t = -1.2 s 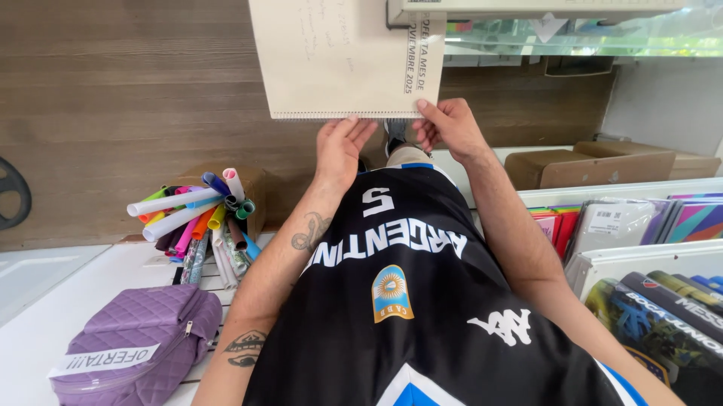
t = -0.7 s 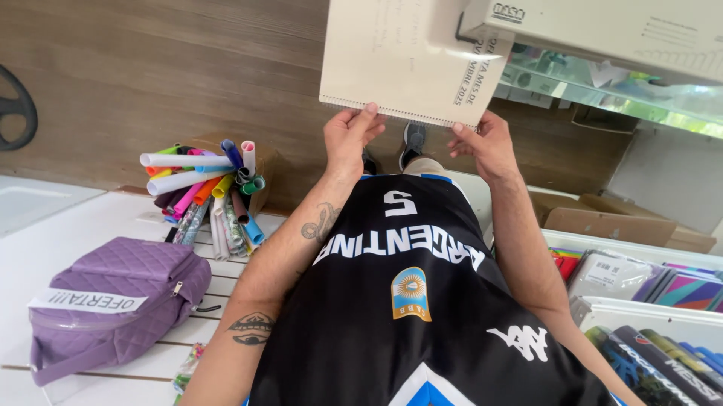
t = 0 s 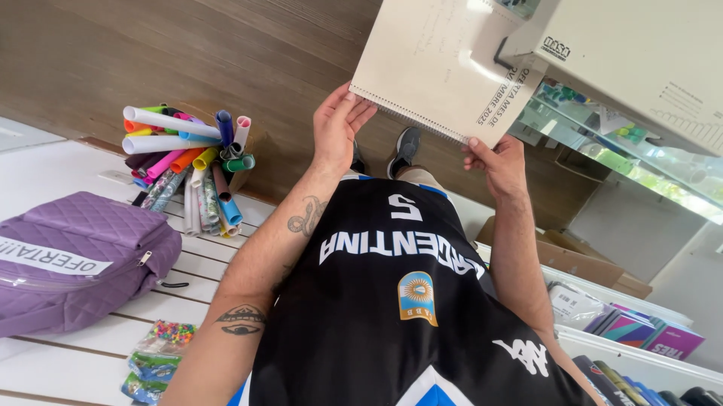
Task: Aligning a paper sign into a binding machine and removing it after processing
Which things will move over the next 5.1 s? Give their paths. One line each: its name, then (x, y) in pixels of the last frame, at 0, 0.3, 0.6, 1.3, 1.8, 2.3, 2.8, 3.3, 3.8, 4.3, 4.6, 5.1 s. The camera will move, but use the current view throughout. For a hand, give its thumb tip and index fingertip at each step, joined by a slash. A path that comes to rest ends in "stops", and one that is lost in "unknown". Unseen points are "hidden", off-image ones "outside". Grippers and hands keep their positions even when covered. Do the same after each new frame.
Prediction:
cream punched paper sign booklet: (452, 62) (453, 62) (451, 62) (448, 62) (451, 59) (448, 63) (446, 67) (442, 65) (445, 67) (446, 73) (445, 78) (443, 62)
left hand: (352, 94)/(357, 82) (353, 93)/(356, 80) (353, 85)/(359, 85) (353, 83)/(358, 77) (358, 75)/(358, 93) (371, 92)/(369, 85) (449, 145)/(448, 132) (479, 143)/(466, 142) (460, 138)/(454, 136) (435, 122)/(431, 126) (418, 113)/(414, 115) (373, 101)/(370, 92)
right hand: (471, 139)/(473, 141) (470, 139)/(473, 138) (470, 141)/(471, 137) (471, 140)/(471, 134) (480, 134)/(474, 143) (483, 142)/(470, 158) (482, 152)/(481, 150) (482, 153)/(482, 159) (481, 146)/(479, 156) (469, 141)/(466, 151) (470, 142)/(465, 143) (468, 140)/(464, 138)

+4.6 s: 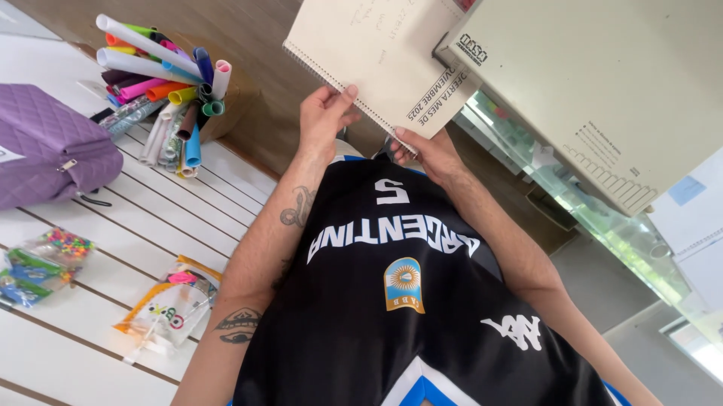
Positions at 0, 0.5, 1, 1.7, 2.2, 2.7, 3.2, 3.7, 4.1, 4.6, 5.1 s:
cream punched paper sign booklet: (384, 56) (384, 39) (385, 29) (385, 25) (382, 25) (387, 31) (392, 35) (388, 42) (381, 47) (379, 45) (355, 48)
left hand: (349, 85)/(349, 88) (305, 59)/(309, 50) (287, 43)/(293, 31) (293, 30)/(295, 29) (301, 42)/(304, 38) (304, 46)/(311, 24) (292, 48)/(306, 32) (336, 84)/(344, 85) (343, 82)/(350, 63) (350, 76)/(347, 67) (327, 75)/(316, 57)
right hand: (395, 130)/(395, 132) (394, 128)/(396, 127) (401, 124)/(407, 122) (411, 122)/(412, 125) (408, 121)/(409, 121) (405, 131)/(406, 134) (402, 133)/(397, 132) (419, 148)/(422, 127) (492, 134)/(494, 111) (506, 90)/(478, 80) (513, 90)/(477, 78)

